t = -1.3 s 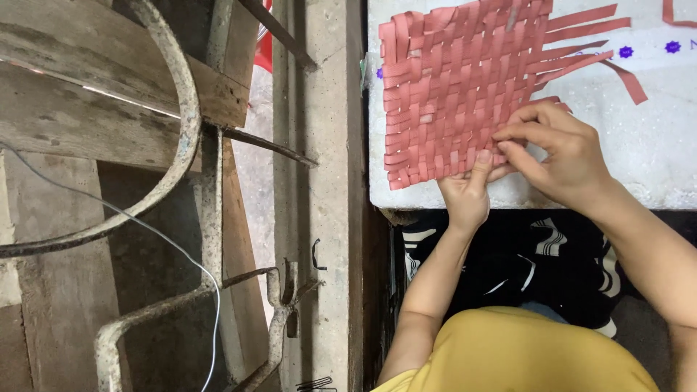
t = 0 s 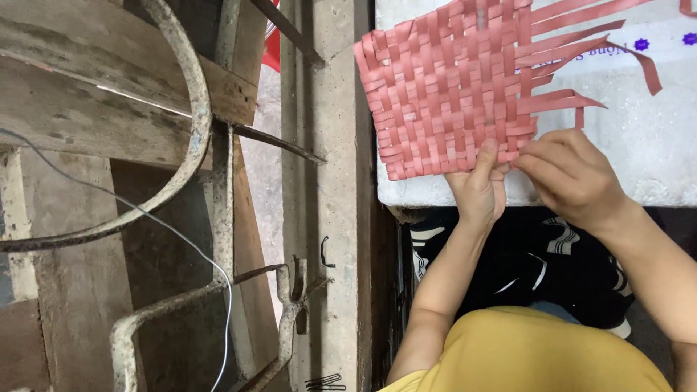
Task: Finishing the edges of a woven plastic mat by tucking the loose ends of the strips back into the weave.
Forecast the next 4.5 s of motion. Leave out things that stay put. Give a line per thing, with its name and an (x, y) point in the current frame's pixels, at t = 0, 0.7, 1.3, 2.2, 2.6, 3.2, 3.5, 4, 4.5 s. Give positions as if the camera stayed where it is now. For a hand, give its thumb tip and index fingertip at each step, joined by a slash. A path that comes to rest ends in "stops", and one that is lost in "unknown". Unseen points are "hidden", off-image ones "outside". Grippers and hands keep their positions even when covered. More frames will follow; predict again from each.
left hand: (492, 142)/(453, 118) (494, 138)/(454, 117) (500, 139)/(462, 118) (502, 140)/(486, 128) (506, 142)/(488, 124) (509, 141)/(473, 115) (508, 142)/(483, 119) (501, 146)/(462, 123) (505, 143)/(461, 119)
right hand: (526, 164)/(520, 157) (515, 137)/(535, 127) (519, 139)/(535, 114) (515, 135)/(534, 125) (522, 131)/(539, 135) (515, 163)/(539, 134) (518, 161)/(541, 142) (518, 161)/(537, 142) (525, 160)/(529, 137)

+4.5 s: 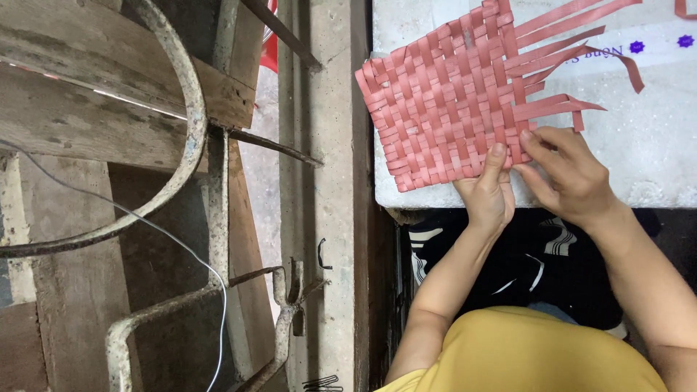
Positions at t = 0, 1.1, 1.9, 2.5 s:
pink woven plastic mat: (446, 100) (464, 90) (469, 93) (471, 96)
left hand: (501, 145)/(457, 120) (481, 134)/(466, 113) (498, 140)/(469, 115) (490, 148)/(473, 115)
right hand: (522, 161)/(525, 138) (545, 128)/(543, 146) (523, 155)/(535, 139) (570, 140)/(580, 122)

